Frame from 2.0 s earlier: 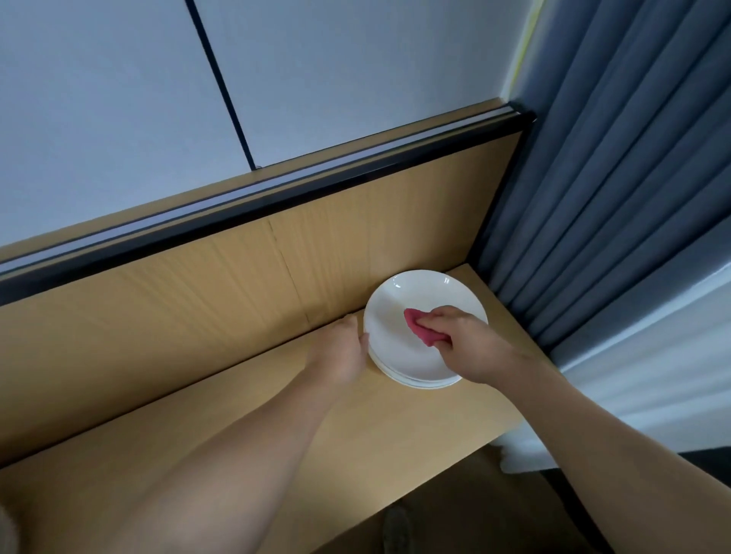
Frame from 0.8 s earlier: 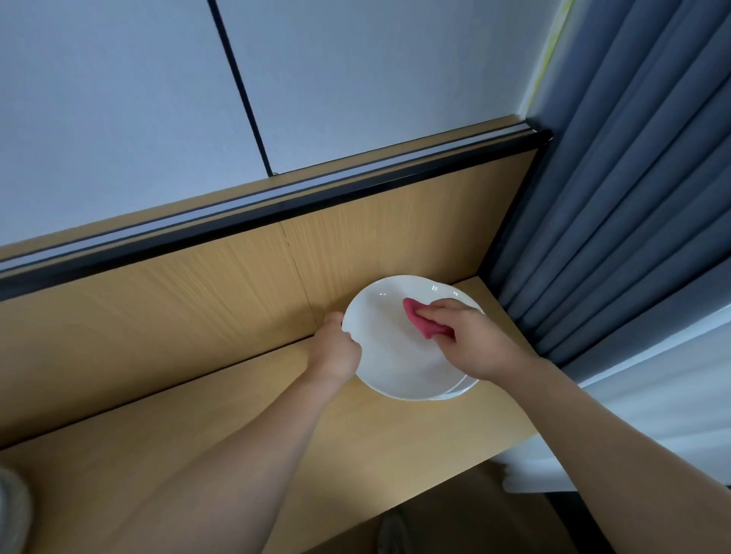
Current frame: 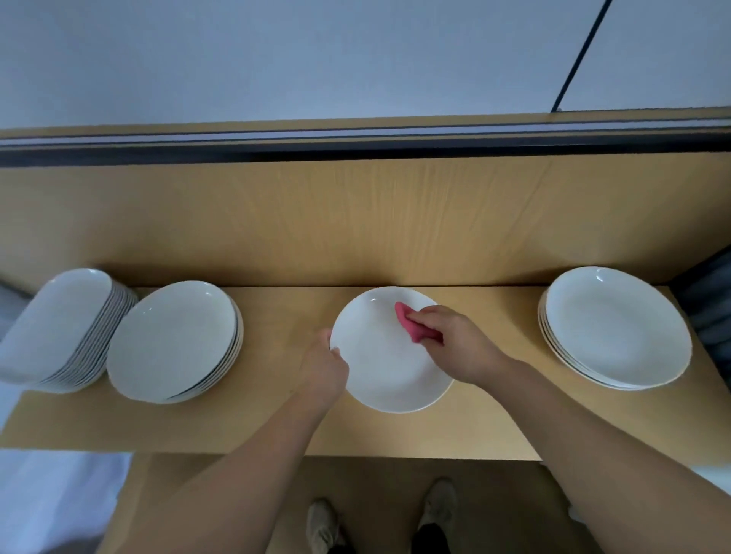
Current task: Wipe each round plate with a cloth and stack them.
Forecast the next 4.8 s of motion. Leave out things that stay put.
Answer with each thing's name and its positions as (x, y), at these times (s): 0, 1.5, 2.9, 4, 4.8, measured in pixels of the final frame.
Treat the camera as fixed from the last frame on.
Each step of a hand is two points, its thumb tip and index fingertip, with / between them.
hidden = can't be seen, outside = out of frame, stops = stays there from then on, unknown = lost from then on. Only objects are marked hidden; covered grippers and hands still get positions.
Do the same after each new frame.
pink cloth: (413, 323) (339, 357) (381, 351) (371, 319) (395, 384)
round white plate: (393, 350) (377, 356) stops
left hand: (332, 345)/(334, 330) (314, 354)/(337, 351) (326, 361)/(336, 347) (351, 399)/(351, 377) (351, 399)/(348, 382)
right hand: (427, 337)/(407, 330) (345, 374)/(323, 353) (387, 349)/(375, 350) (385, 336)/(357, 315) (415, 409)/(400, 393)

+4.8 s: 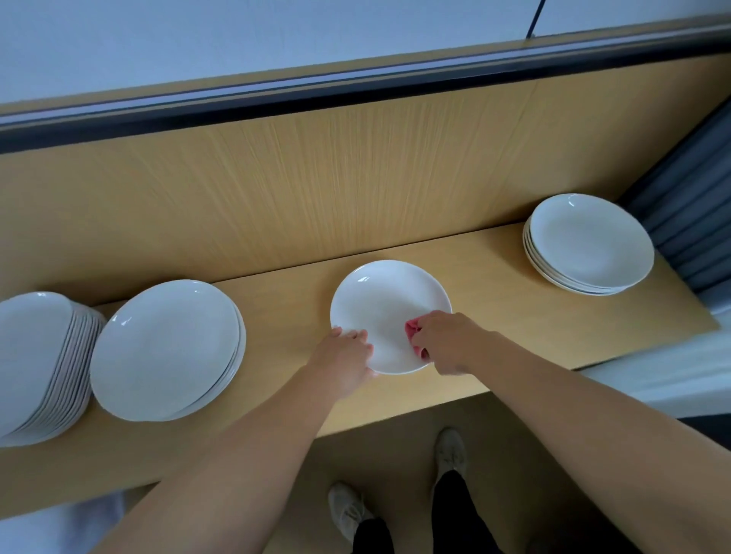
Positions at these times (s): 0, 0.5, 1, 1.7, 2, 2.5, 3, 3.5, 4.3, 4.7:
pink cloth: (416, 337) (432, 312) (458, 286) (448, 235) (428, 229) (337, 251) (295, 271) (337, 264) (386, 287) (402, 300)
round white plate: (391, 316) (391, 317) (391, 316) (406, 268) (389, 298) (345, 308) (330, 316) (336, 318) (353, 322) (356, 315)
left hand: (376, 362)/(366, 348) (399, 364)/(386, 355) (420, 357)/(423, 328) (400, 265)/(397, 278) (369, 267)/(374, 288) (321, 306)/(311, 291) (302, 313)/(290, 298) (310, 320)/(293, 307) (321, 322)/(313, 326) (325, 312)/(313, 319)
right hand: (441, 354)/(421, 345) (452, 314)/(441, 327) (479, 290)/(467, 301) (473, 247)/(456, 253) (453, 242)/(436, 248) (366, 258)/(342, 264) (322, 271)/(279, 265) (359, 268)/(337, 274) (401, 291)/(377, 287) (411, 312)/(392, 294)

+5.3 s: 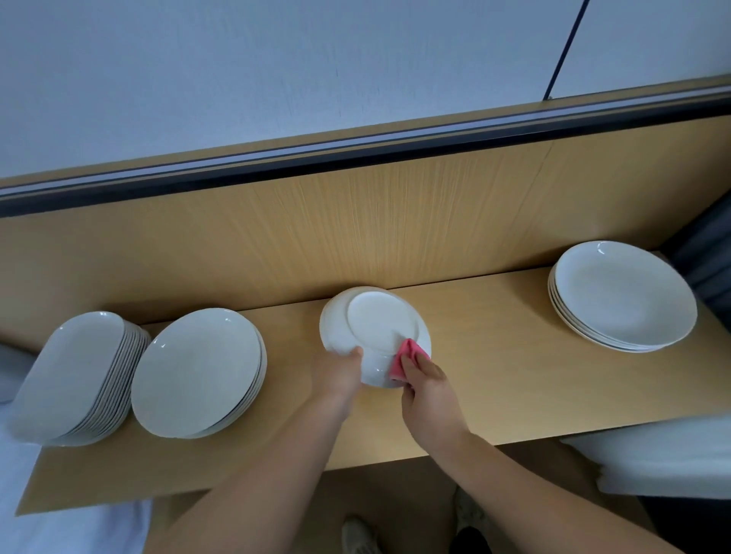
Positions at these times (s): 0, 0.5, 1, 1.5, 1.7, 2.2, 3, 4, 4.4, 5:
pink cloth: (407, 359) (382, 350) (380, 315) (393, 346) (387, 330) (430, 288) (385, 289) (317, 351) (394, 336) (649, 299)
round white plate: (376, 336) (385, 345) (386, 346) (384, 346) (386, 345) (399, 331) (263, 336) (209, 360) (194, 368) (194, 368)
left hand: (357, 346)/(353, 351) (364, 354)/(346, 352) (364, 353)/(345, 352) (363, 357)/(342, 356) (369, 353)/(346, 352) (397, 329)/(391, 322) (270, 379)/(279, 381) (210, 418)/(215, 421) (306, 361)/(297, 367) (531, 300)/(515, 303)
right hand: (414, 390)/(402, 351) (402, 370)/(375, 350) (398, 321)/(372, 313) (415, 356)/(401, 367) (399, 330)/(384, 331) (447, 295)/(425, 299) (391, 289)/(361, 280) (330, 348)/(297, 351) (406, 336)/(387, 346) (664, 306)/(630, 303)

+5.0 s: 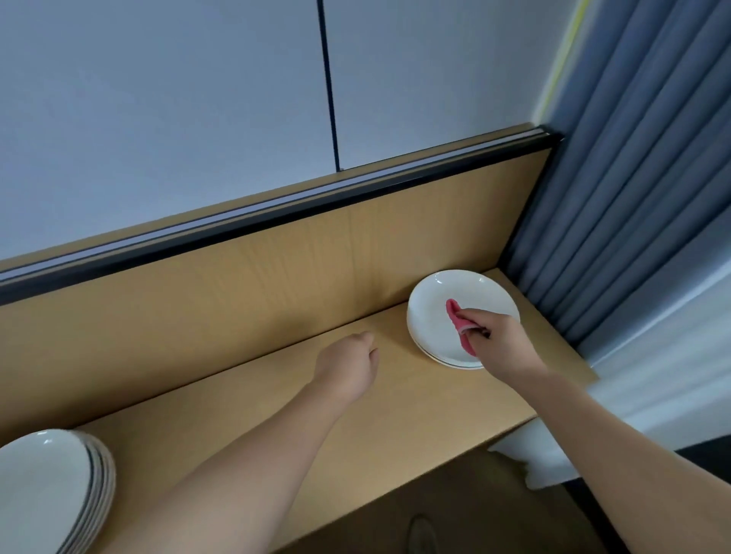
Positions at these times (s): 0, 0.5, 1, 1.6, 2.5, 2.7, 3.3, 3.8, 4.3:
pink cloth: (461, 326) (480, 307) (482, 303) (451, 293) (288, 391) (277, 400) (256, 401) (246, 445) (294, 469)
round white plate: (464, 316) (464, 316) (462, 315) (429, 318) (279, 426) (276, 432) (280, 427) stops
left hand: (376, 345)/(366, 350) (421, 315)/(409, 311) (413, 318)/(402, 310) (373, 321)/(368, 317) (217, 445)/(219, 444) (218, 450)/(221, 448) (214, 451)/(234, 457) (210, 456)/(218, 465) (217, 454)/(225, 451)
right hand: (474, 329)/(449, 332) (490, 312)/(475, 315) (490, 307)/(470, 304) (459, 294)/(437, 293) (304, 392)/(287, 398) (290, 400)/(276, 412) (260, 434)/(247, 408) (265, 472)/(229, 458) (328, 464)/(292, 494)

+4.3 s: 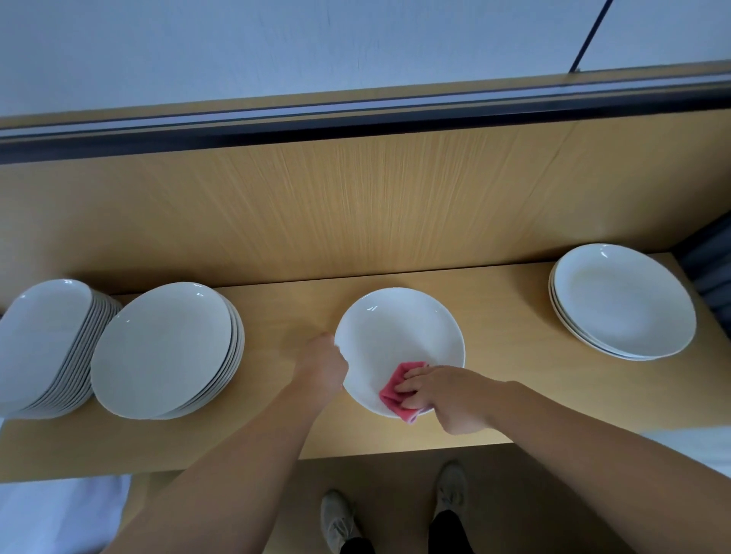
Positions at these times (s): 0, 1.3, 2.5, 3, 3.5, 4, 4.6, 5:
pink cloth: (404, 391) (411, 324) (415, 338) (466, 317) (483, 312) (460, 275) (397, 277) (321, 279)
round white plate: (400, 352) (400, 349) (400, 350) (407, 352) (413, 348) (435, 306) (368, 340) (328, 341)
left hand: (332, 352)/(337, 352) (364, 365)/(380, 333) (363, 371)/(380, 336) (450, 395)/(428, 359) (429, 388)/(430, 354) (408, 304)/(401, 307) (341, 305)/(341, 305) (320, 341)/(303, 317)
right hand: (441, 398)/(398, 412) (421, 329)/(410, 326) (434, 342)/(421, 355) (496, 323)/(476, 326) (515, 322)/(496, 324) (491, 286)/(469, 294) (430, 286)/(408, 296) (359, 284)/(335, 289)

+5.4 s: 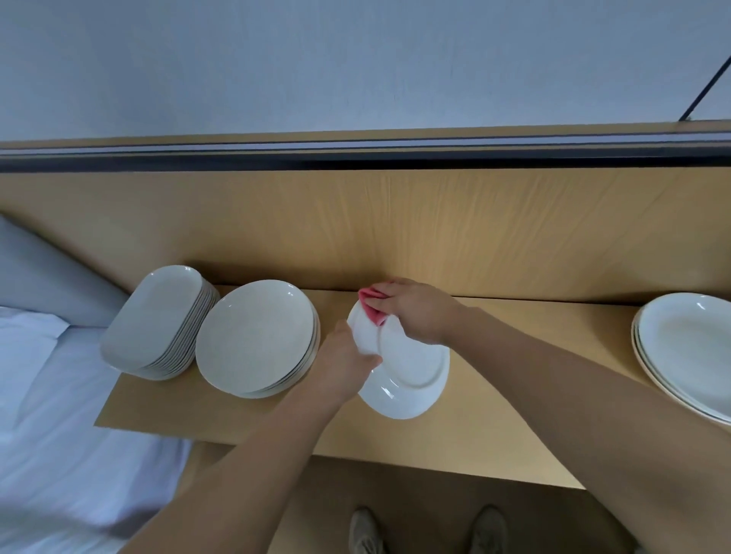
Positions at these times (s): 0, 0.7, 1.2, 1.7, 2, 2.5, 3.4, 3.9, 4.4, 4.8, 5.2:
pink cloth: (372, 304) (433, 322) (435, 327) (461, 353) (472, 356) (459, 391) (451, 345) (465, 335) (506, 308) (497, 290) (431, 299)
round white plate: (397, 355) (399, 361) (403, 370) (411, 370) (419, 370) (427, 362) (433, 360) (439, 363) (478, 350) (436, 312) (321, 316)
left hand: (376, 356)/(358, 336) (381, 363)/(364, 328) (375, 371)/(370, 333) (387, 373)/(382, 338) (393, 378)/(389, 343) (412, 375)/(402, 343) (414, 374)/(403, 340) (421, 376)/(405, 359) (472, 345)/(464, 331) (428, 334)/(422, 306) (326, 345)/(325, 316)
right hand: (402, 305)/(361, 289) (447, 328)/(420, 309) (448, 332)/(422, 324) (470, 366)/(450, 342) (473, 363)/(455, 357) (466, 426)/(448, 390) (475, 352)/(455, 350) (493, 345)/(468, 344) (542, 319)/(511, 324) (524, 303)/(492, 294) (461, 309)/(431, 305)

